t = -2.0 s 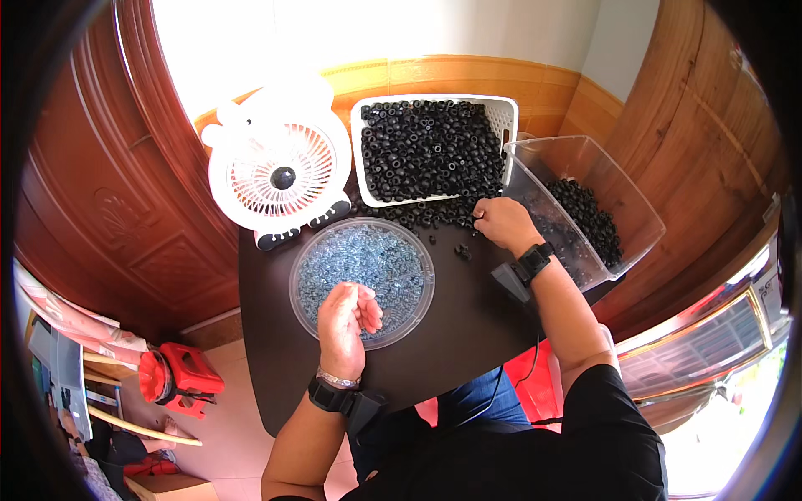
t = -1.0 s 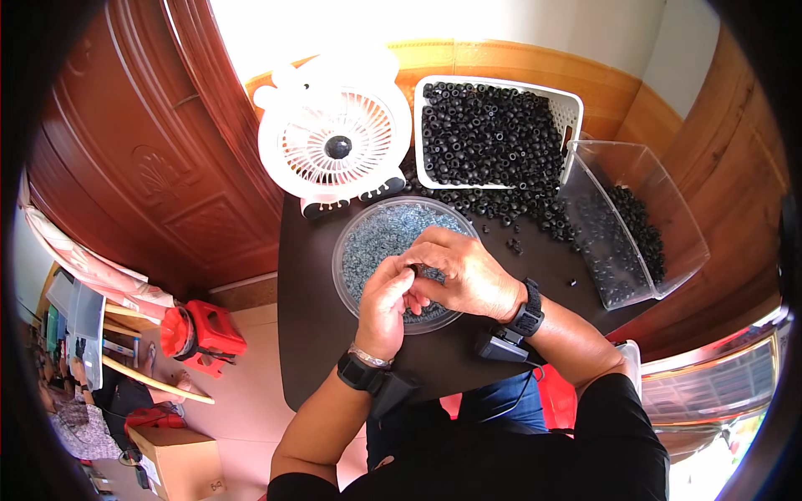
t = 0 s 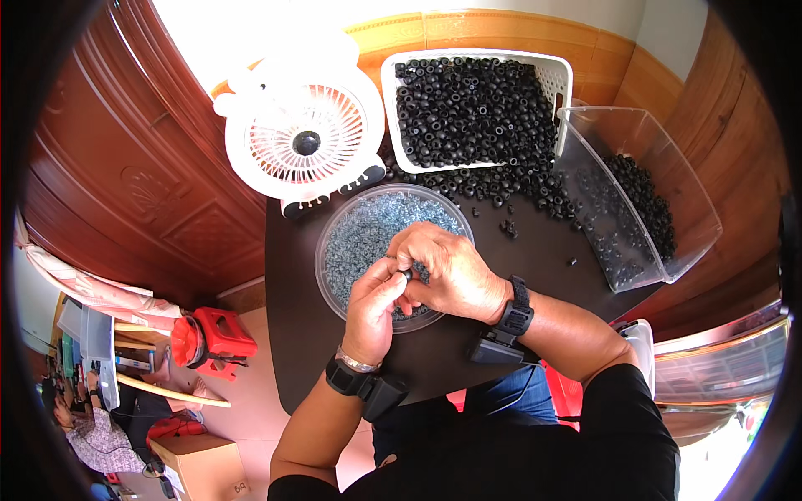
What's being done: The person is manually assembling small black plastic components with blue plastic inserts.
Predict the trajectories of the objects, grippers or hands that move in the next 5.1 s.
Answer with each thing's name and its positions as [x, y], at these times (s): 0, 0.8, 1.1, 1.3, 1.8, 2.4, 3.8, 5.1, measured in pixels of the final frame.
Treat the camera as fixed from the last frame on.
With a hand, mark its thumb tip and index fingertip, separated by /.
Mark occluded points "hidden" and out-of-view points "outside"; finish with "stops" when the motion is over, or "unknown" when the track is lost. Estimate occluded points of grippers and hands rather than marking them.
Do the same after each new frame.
black plastic ring: [406, 273] [381, 268] [382, 264] [381, 264] [392, 269] [399, 270] [384, 268] [409, 279]
left hand: [397, 273]/[412, 269] [375, 267]/[390, 269] [375, 264]/[389, 269] [373, 265]/[387, 268] [384, 269]/[398, 269] [391, 272]/[405, 267] [373, 268]/[387, 267] [402, 279]/[413, 283]
right hand: [410, 283]/[410, 263] [420, 254]/[425, 246] [414, 259]/[417, 251] [412, 250]/[411, 245] [406, 241]/[400, 244] [404, 253]/[403, 258] [509, 208]/[513, 203] [414, 266]/[407, 261]

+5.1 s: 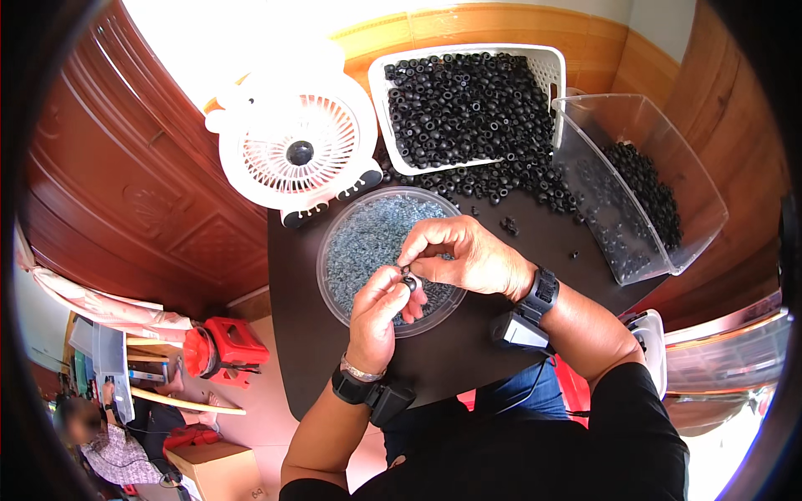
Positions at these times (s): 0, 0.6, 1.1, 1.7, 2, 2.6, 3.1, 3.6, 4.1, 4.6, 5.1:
right hand: [413, 270]/[406, 266] [418, 274]/[409, 270] [423, 278]/[415, 274] [424, 279]/[416, 275] [424, 276]/[417, 274] [426, 281]/[421, 278] [414, 281]/[412, 278] [400, 267]/[390, 268] [408, 272]/[393, 266] [410, 276]/[397, 264] [402, 297]/[385, 268]

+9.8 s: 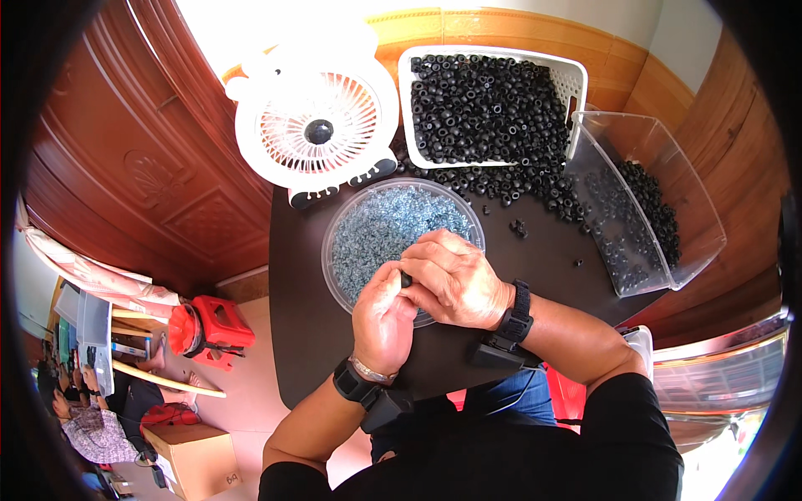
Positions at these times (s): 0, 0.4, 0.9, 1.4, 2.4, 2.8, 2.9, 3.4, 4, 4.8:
black plastic ring: hidden hidden hidden hidden hidden hidden hidden hidden [514, 196] [427, 269]
left hand: [388, 273]/[417, 263] [387, 269]/[418, 261] [385, 273]/[411, 286] [389, 270]/[413, 265] [414, 275]/[415, 278] [390, 271]/[412, 284] [391, 270]/[415, 283] [409, 267]/[423, 278] [400, 265]/[412, 275] [413, 270]/[426, 262]
right hand: [412, 289]/[404, 264] [412, 290]/[410, 263] [406, 288]/[404, 269] [406, 288]/[402, 258] [414, 263]/[429, 275] [405, 271]/[422, 280] [408, 271]/[425, 278] [644, 128]/[648, 123] [505, 204]/[509, 191] [428, 281]/[434, 259]

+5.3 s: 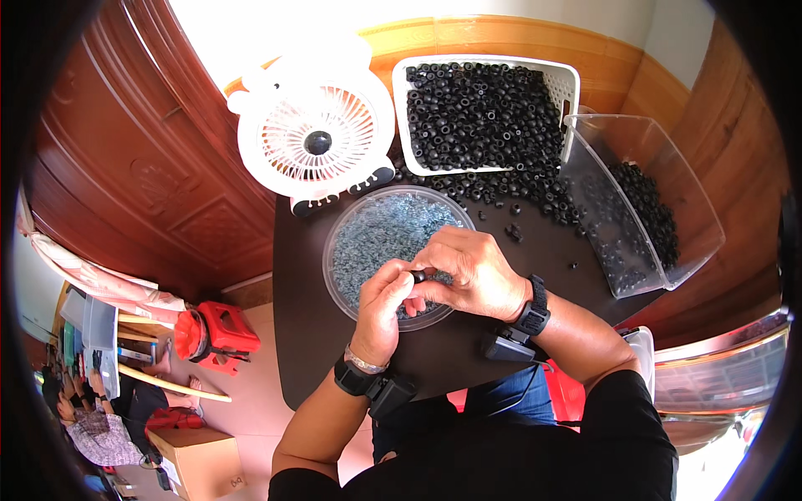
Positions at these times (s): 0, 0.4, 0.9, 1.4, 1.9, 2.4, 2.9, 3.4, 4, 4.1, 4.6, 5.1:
black plastic ring: [419, 276] [378, 262] [372, 266] [379, 261] [413, 274] [391, 265] [382, 262] [405, 273] [401, 270] [388, 266] stops
left hand: [408, 273]/[421, 276] [371, 263]/[386, 265] [364, 269]/[375, 271] [371, 266]/[385, 267] [412, 279]/[418, 271] [378, 268]/[397, 269] [371, 267]/[388, 265] [401, 277]/[410, 276] [396, 273]/[406, 272] [385, 270]/[396, 268] stops
right hand: [416, 291]/[422, 266] [429, 277]/[421, 252] [431, 255]/[434, 249] [422, 250]/[432, 246] [410, 249]/[423, 270] [412, 259]/[417, 262] [413, 262]/[414, 264] [424, 268]/[427, 265] [428, 273]/[413, 254] [444, 243]/[438, 232] [507, 229]/[514, 222] [508, 211]/[509, 212]

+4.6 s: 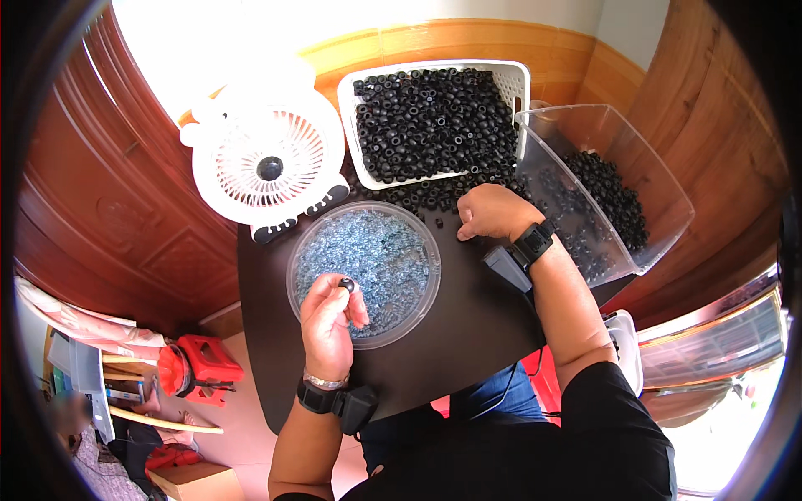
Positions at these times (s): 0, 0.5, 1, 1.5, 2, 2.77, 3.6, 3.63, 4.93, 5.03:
black plastic ring: [346, 284] [352, 284] [352, 285] [367, 293] [373, 297] [371, 296] [377, 296] [379, 296] [386, 303] [386, 302]
small black plastic piece: hidden hidden hidden hidden [398, 236] [372, 279] [380, 287] [380, 287] hidden hidden
left hand: [338, 289]/[351, 285] [344, 289]/[356, 286] [344, 289]/[357, 288] [368, 298]/[370, 286] [369, 302]/[378, 293] [363, 299]/[376, 299] [374, 299]/[383, 297] [375, 299]/[384, 297] [388, 303]/[393, 307] [389, 302]/[393, 306]
right hand: [467, 234]/[474, 225] [467, 215]/[469, 215] [464, 222]/[466, 219] [465, 219]/[465, 218] [408, 240]/[399, 234] [384, 284]/[371, 279] [389, 290]/[378, 286] [389, 291]/[378, 286] [397, 298]/[399, 295] [397, 295]/[395, 291]

